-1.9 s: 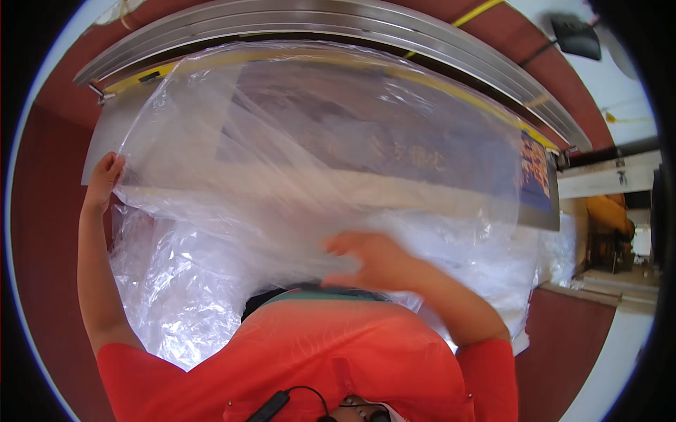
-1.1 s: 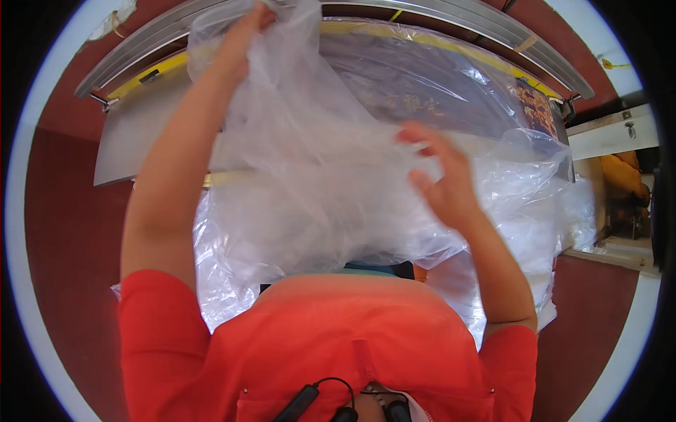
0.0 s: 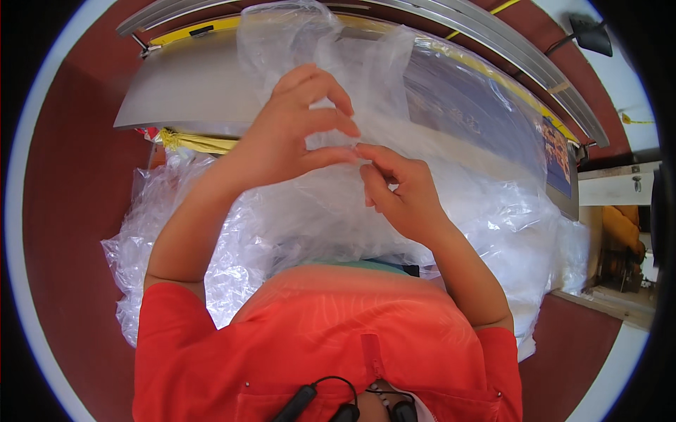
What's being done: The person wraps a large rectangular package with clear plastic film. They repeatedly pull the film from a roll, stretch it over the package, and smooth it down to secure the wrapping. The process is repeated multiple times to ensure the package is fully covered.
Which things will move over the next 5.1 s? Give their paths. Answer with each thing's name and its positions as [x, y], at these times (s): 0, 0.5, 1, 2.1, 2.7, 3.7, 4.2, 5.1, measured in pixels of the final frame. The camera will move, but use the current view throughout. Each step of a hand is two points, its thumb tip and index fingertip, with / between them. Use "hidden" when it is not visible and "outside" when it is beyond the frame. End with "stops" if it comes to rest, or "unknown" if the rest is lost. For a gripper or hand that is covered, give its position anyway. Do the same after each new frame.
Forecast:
clear plastic film sheet: [370, 169] [241, 144] [300, 213] [409, 144] [366, 152] [308, 160] [377, 183] [401, 153]
right hand: [371, 175]/[355, 159] [337, 121]/[358, 91] [477, 283]/[483, 268] [568, 140]/[573, 132] [550, 138]/[556, 137] [424, 109]/[430, 109] [569, 253]/[570, 243] [539, 166]/[552, 156]

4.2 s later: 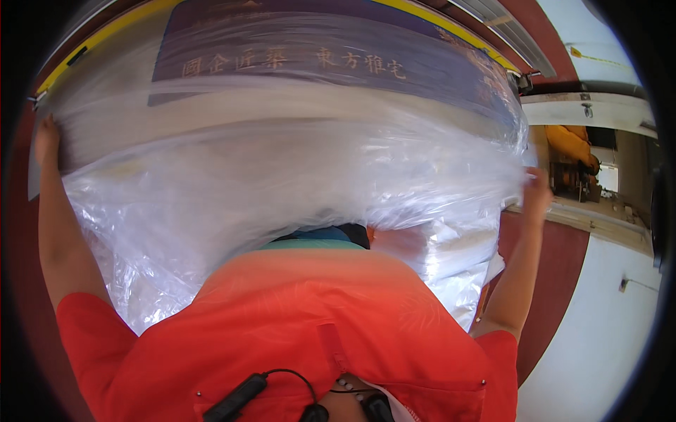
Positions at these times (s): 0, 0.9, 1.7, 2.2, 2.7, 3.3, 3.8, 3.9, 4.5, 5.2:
clear plastic film sheet: [296, 164] [319, 117] [326, 109] [310, 86] [290, 76] [285, 83] [333, 94] [348, 102] [331, 179] [359, 123]
left hand: [53, 111]/[50, 118] [50, 126]/[47, 136] unknown
right hand: [528, 193]/[528, 183] [485, 106]/[499, 94] [464, 62]/[466, 62] [485, 48]/[485, 55] [487, 47]/[482, 53] [451, 22]/[448, 30] [404, 23]/[400, 26] [403, 19]/[401, 23] [421, 202]/[424, 192] [511, 135]/[522, 133]

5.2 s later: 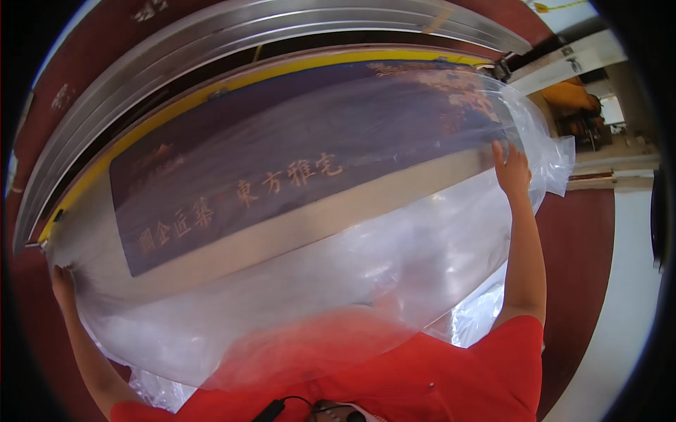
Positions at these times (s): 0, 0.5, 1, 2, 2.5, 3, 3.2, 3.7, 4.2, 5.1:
clear plastic film sheet: [312, 227] [200, 278] [192, 277] [280, 285] [295, 224] [278, 234] [274, 236] [269, 213] [252, 201] [253, 237]
left hand: [61, 265]/[60, 270] [64, 253]/[62, 256] [62, 253]/[62, 255] [59, 247]/[57, 247] [61, 257]/[59, 260] [60, 273]/[60, 271] [50, 291]/[51, 283] [49, 234]/[50, 237] [48, 225]/[52, 232] [45, 303]/[41, 299]
right hand: [493, 146]/[505, 136] [427, 84]/[429, 64] [181, 376]/[172, 348] [533, 182]/[526, 179] [478, 144]/[490, 114] [405, 96]/[412, 81] [419, 76]/[422, 75] [435, 61]/[436, 71] [430, 45]/[433, 55] [325, 83]/[324, 88]

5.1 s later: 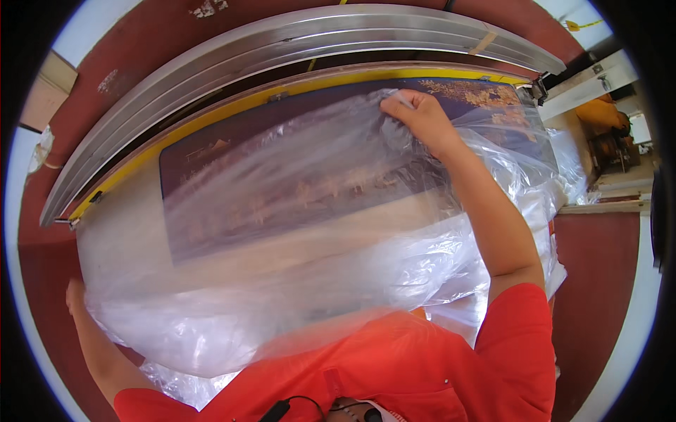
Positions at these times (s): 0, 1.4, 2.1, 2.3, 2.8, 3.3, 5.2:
clear plastic film sheet: [301, 237] [371, 205] [322, 239] [328, 240] [353, 252] [332, 252] [301, 214]
left hand: [69, 276]/[65, 270] [98, 213]/[99, 218] [94, 241]/[93, 245] [95, 234]/[93, 238] [94, 237]/[94, 241] [92, 242]/[93, 246] [79, 207]/[81, 210]

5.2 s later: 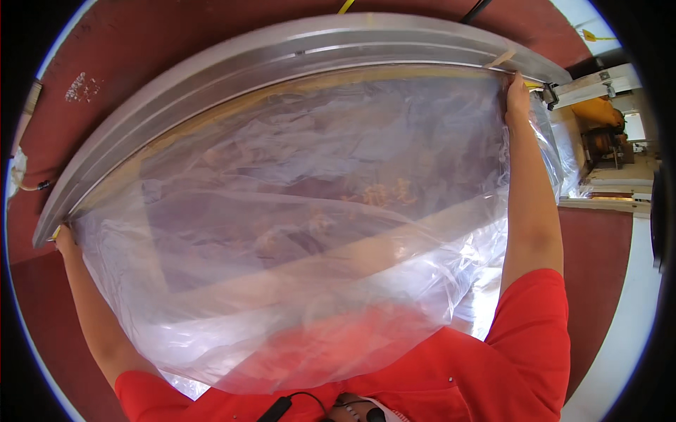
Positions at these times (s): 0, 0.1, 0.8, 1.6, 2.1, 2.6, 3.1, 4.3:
clear plastic film sheet: [306, 222] [307, 219] [359, 280] [419, 259] [338, 239] [386, 201] [330, 243] [220, 275]
left hand: [64, 211]/[67, 214] [62, 213]/[66, 215] [209, 140]/[204, 131] [392, 126]/[396, 121] [87, 334]/[83, 332] [78, 225]/[73, 223] [72, 257]/[67, 259] [78, 254]/[84, 252]
right hand: [521, 73]/[509, 80] [525, 70]/[513, 76] [362, 258]/[367, 200] [435, 182]/[448, 152] [437, 197]/[433, 172] [563, 147]/[576, 131] [526, 165]/[534, 148] [205, 370]/[184, 345]

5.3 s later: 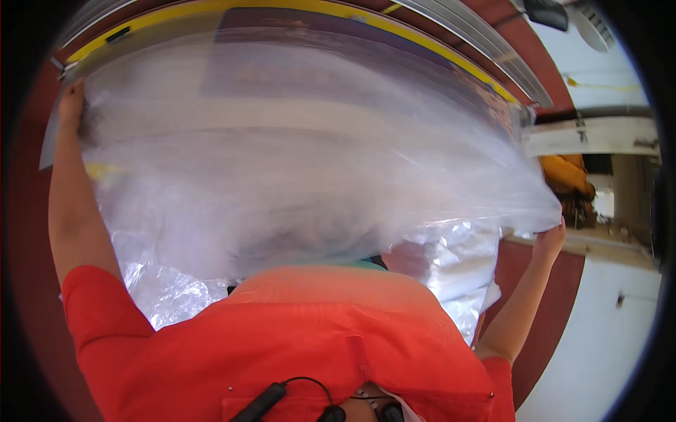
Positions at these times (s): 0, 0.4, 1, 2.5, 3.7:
clear plastic film sheet: [306, 164] [353, 158] [320, 149] [314, 109] [336, 123]
left hand: [81, 79]/[77, 84] [84, 79]/[81, 86] [74, 95]/[68, 103] [114, 32]/[105, 48] [220, 5]/[220, 2]
right hand: [542, 214]/[541, 199] [574, 218]/[576, 218] [463, 125]/[472, 107] [472, 68]/[474, 78] [417, 59]/[416, 66]

